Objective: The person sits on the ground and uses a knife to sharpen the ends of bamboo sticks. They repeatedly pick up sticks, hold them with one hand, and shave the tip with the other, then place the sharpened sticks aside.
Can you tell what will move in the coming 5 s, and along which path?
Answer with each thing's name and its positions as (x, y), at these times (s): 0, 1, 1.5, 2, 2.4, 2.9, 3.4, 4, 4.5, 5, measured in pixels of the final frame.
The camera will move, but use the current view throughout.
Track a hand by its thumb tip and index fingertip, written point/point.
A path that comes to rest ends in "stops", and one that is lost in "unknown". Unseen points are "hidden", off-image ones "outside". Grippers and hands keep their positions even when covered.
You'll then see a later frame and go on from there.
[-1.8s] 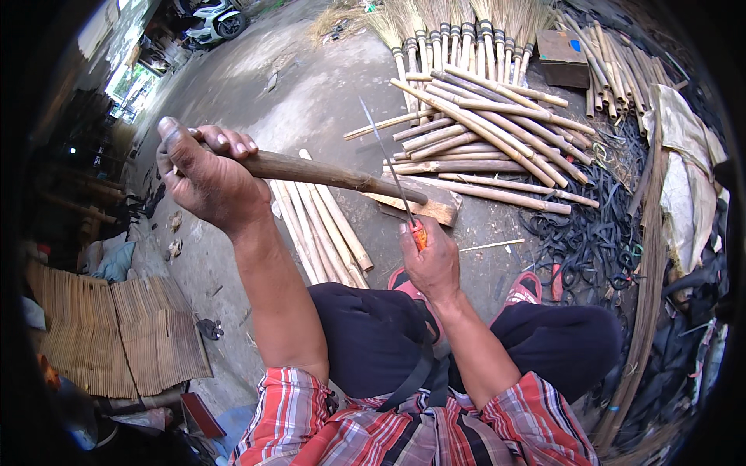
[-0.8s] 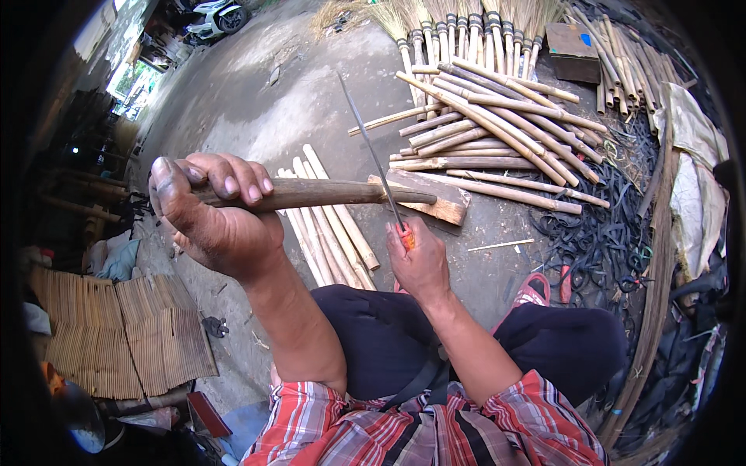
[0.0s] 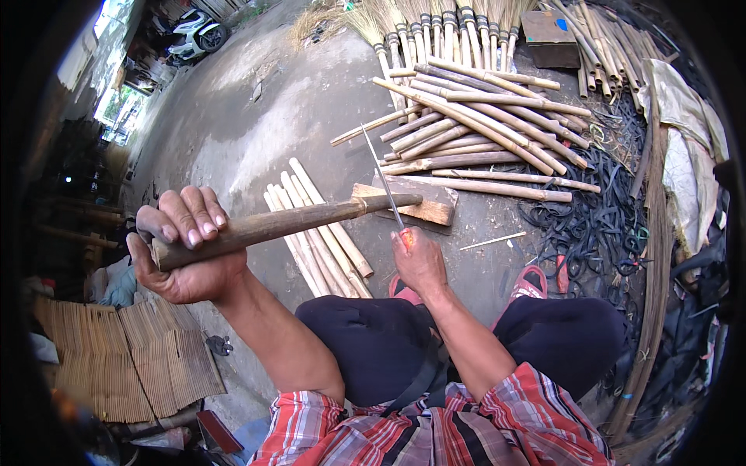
machete knife with orange handle: (386, 189) (384, 189) (324, 202) (344, 199) (399, 207) (428, 225) (433, 227) (431, 226) (479, 209) (501, 209)
grey-brown bamboo stick: (297, 220) (298, 226) (295, 231) (289, 219) (293, 205) (326, 113) (328, 236) (312, 217) stops
left hand: (126, 242)/(172, 246) (120, 252)/(164, 244) (112, 275)/(160, 255) (116, 230)/(161, 245) (102, 240)/(163, 206) (381, 162)/(370, 153) (341, 242)/(332, 246) (335, 188)/(327, 190) (406, 100)/(403, 110) (410, 98)/(412, 96)
right hand: (383, 237)/(397, 242) (392, 236)/(405, 237) (360, 257)/(374, 257) (363, 256)/(375, 255) (403, 251)/(412, 252) (437, 261)/(444, 264) (444, 263)/(452, 267) (440, 263)/(448, 269) (468, 246)/(470, 257) (481, 243)/(483, 252)

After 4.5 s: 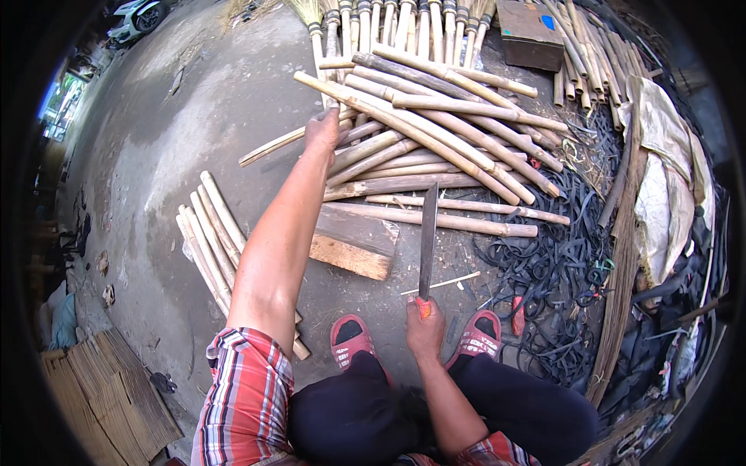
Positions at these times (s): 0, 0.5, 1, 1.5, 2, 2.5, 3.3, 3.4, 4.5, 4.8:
machete knife with orange handle: (427, 250) (453, 249) (484, 232) (490, 232) (365, 311) (445, 274) (441, 260) (473, 281) (517, 354) (526, 331)
curved tan bamboo stick: (414, 132) (413, 137) (301, 206) (339, 361) outside outside outside outside (509, 460) (510, 447)
left hand: (337, 103)/(333, 114) (343, 101)/(346, 96) (137, 158)/(208, 127) (112, 138)/(169, 142) (118, 329)/(202, 343) (183, 455)/(265, 445) outside/(230, 428) outside/(294, 432) outside outside/(534, 465)
right hand: (412, 299)/(414, 308) (428, 293)/(429, 300) (446, 282)/(442, 288) (438, 317)/(444, 310) (386, 404)/(407, 380) (407, 411)/(421, 388) (424, 356)/(432, 345) (432, 388)/(447, 370) (471, 415)/(464, 402) (475, 416)/(485, 400)

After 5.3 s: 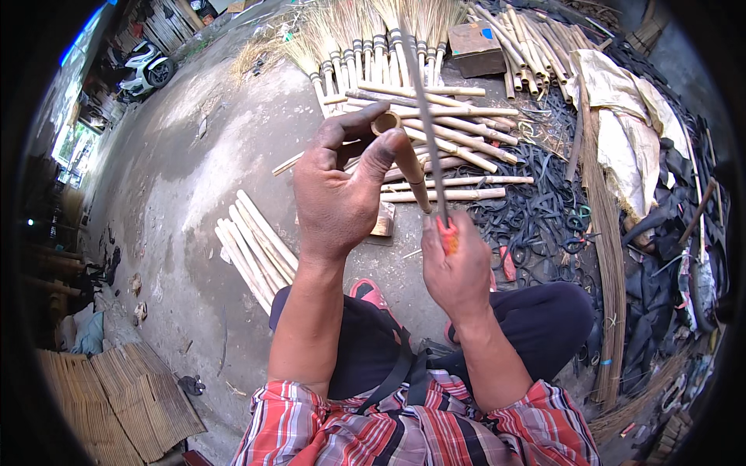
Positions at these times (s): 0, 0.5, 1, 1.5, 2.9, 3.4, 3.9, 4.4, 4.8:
machete knife with orange handle: (430, 146) (455, 127) (438, 153) (410, 161) (443, 126) (434, 125) (416, 127) (415, 157) (415, 167)
curved tan bamboo stick: (409, 164) (406, 163) (408, 164) (395, 158) (401, 161) (396, 158) (403, 157) stops
left hand: (396, 138)/(379, 114) (397, 135)/(384, 112) (392, 132)/(377, 110) (368, 129)/(361, 105) (387, 133)/(367, 112) (377, 130)/(351, 114) (384, 132)/(360, 114) (375, 137)/(361, 108) (353, 133)/(353, 101)
right hand: (431, 222)/(440, 228) (436, 224)/(443, 224) (432, 222)/(444, 223) (424, 226)/(433, 229) (437, 214)/(438, 222) (423, 226)/(429, 220) (415, 228)/(427, 221) (414, 221)/(424, 225) (412, 222)/(419, 230)

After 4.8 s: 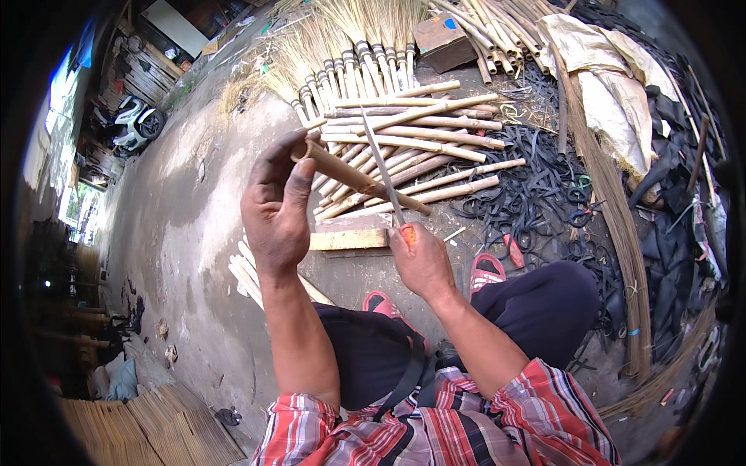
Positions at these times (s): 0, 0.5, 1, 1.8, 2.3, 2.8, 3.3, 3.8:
machete knife with orange handle: (386, 177) (366, 188) (356, 177) (383, 181) (360, 184) (424, 184) (371, 195) (320, 195)
curved tan bamboo stick: (356, 179) (354, 202) (360, 201) (354, 207) (359, 193) (268, 203) (235, 218) (217, 223)
left hand: (303, 165)/(298, 134) (235, 169)/(272, 194) (233, 170)/(273, 198) (207, 199)/(273, 195) (219, 199)/(262, 162) (132, 185)/(154, 184) (147, 194)/(164, 198) (160, 195)/(176, 211)
right hand: (392, 232)/(403, 237) (370, 240)/(381, 244) (371, 242)/(382, 240) (388, 236)/(399, 238) (387, 245)/(398, 242) (417, 226)/(421, 236) (384, 240)/(395, 240) (340, 246)/(350, 242)

